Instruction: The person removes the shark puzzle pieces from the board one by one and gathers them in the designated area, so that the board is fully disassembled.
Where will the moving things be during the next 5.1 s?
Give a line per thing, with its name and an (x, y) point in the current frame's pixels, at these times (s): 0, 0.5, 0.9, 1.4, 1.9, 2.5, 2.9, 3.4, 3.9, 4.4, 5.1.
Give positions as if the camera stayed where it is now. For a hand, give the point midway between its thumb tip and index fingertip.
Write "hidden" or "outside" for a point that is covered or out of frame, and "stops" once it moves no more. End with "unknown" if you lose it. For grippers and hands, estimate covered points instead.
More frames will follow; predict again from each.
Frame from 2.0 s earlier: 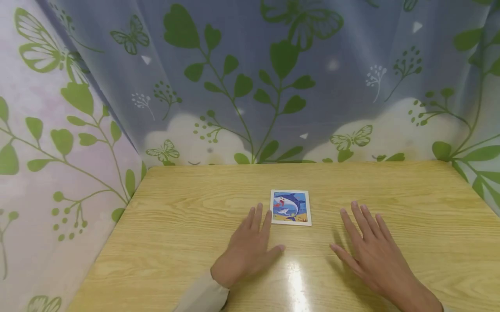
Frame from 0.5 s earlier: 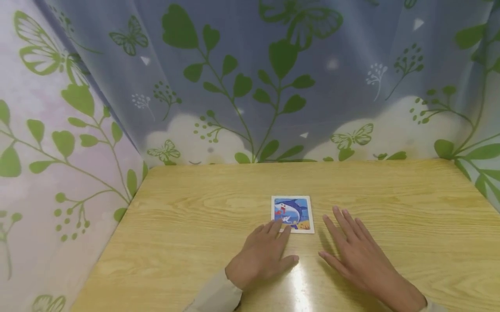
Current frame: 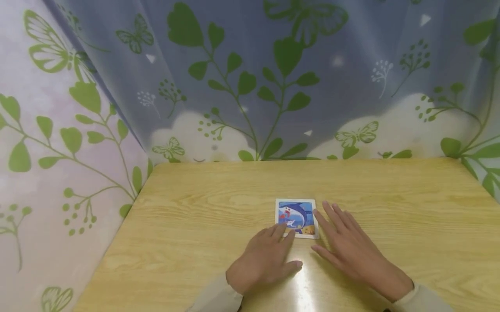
left hand: (296, 242) (299, 244) (290, 229) (281, 209) (282, 207) (283, 207) (283, 207) (280, 211) (282, 212) (282, 206) (283, 204)
right hand: (311, 225) (299, 227) (293, 227) (293, 224) stops

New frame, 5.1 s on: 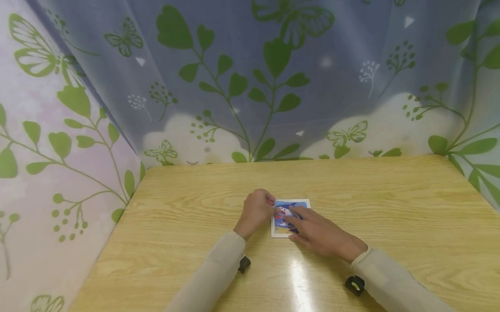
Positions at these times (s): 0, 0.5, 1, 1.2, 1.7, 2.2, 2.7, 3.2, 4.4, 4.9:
blue and white shark snout puzzle piece: (280, 207) (280, 206) (273, 204) (263, 203) (237, 202) (230, 205) (231, 206) hidden (230, 206) (230, 206)
left hand: (276, 204) (275, 202) (267, 198) (258, 197) (234, 197) (227, 201) (228, 200) (256, 205) (276, 214) (276, 214)

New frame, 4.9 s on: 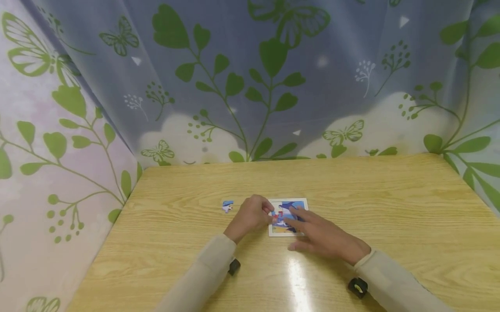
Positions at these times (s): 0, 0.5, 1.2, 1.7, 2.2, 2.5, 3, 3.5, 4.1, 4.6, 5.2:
blue and red puzzle piece: (277, 217) (277, 216) (277, 215) (260, 216) (237, 218) (227, 219) stops
left hand: (274, 214) (273, 213) (273, 207) (256, 207) (234, 210) (225, 211) (223, 212) (224, 211) (232, 210) (259, 216) (273, 221)

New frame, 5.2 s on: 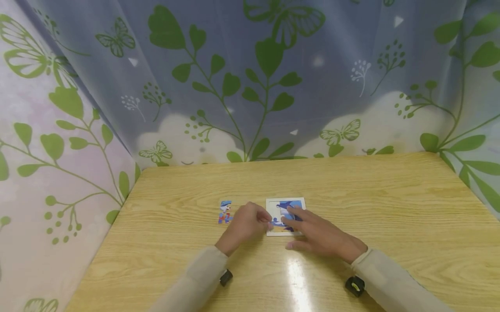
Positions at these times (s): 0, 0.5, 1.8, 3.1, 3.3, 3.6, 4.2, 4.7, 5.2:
blue and yellow corner puzzle piece: (276, 226) (276, 226) (263, 225) (225, 232) (223, 231) (223, 229) (223, 229) hidden hidden
left hand: (271, 221) (272, 223) (260, 218) (223, 225) (221, 225) (222, 225) (222, 223) (234, 217) (261, 212)

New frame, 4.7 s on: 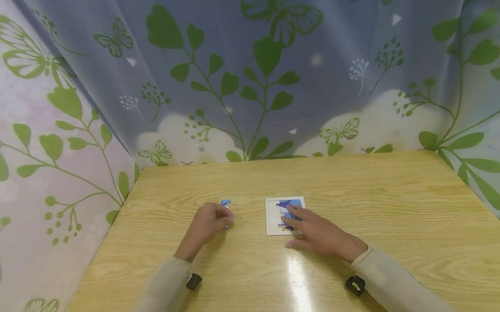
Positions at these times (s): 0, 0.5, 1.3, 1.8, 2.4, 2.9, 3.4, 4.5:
dark blue shark fin puzzle piece: (284, 204) (284, 204) (284, 204) (285, 205) (284, 204) (266, 204) (244, 202) (238, 205)
left hand: (234, 216) (260, 211) (277, 204) (276, 204) (276, 202) (257, 202) (238, 200) (233, 201)

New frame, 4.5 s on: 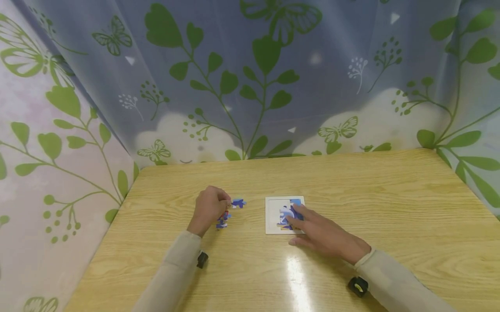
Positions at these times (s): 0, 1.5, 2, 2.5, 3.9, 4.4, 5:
white and blue shark belly puzzle piece: (286, 214) (286, 214) (287, 213) (287, 212) (246, 214) (236, 216) (236, 215)
left hand: (232, 199) (280, 207) (280, 207) (280, 206) (243, 205) (234, 207) (234, 208)

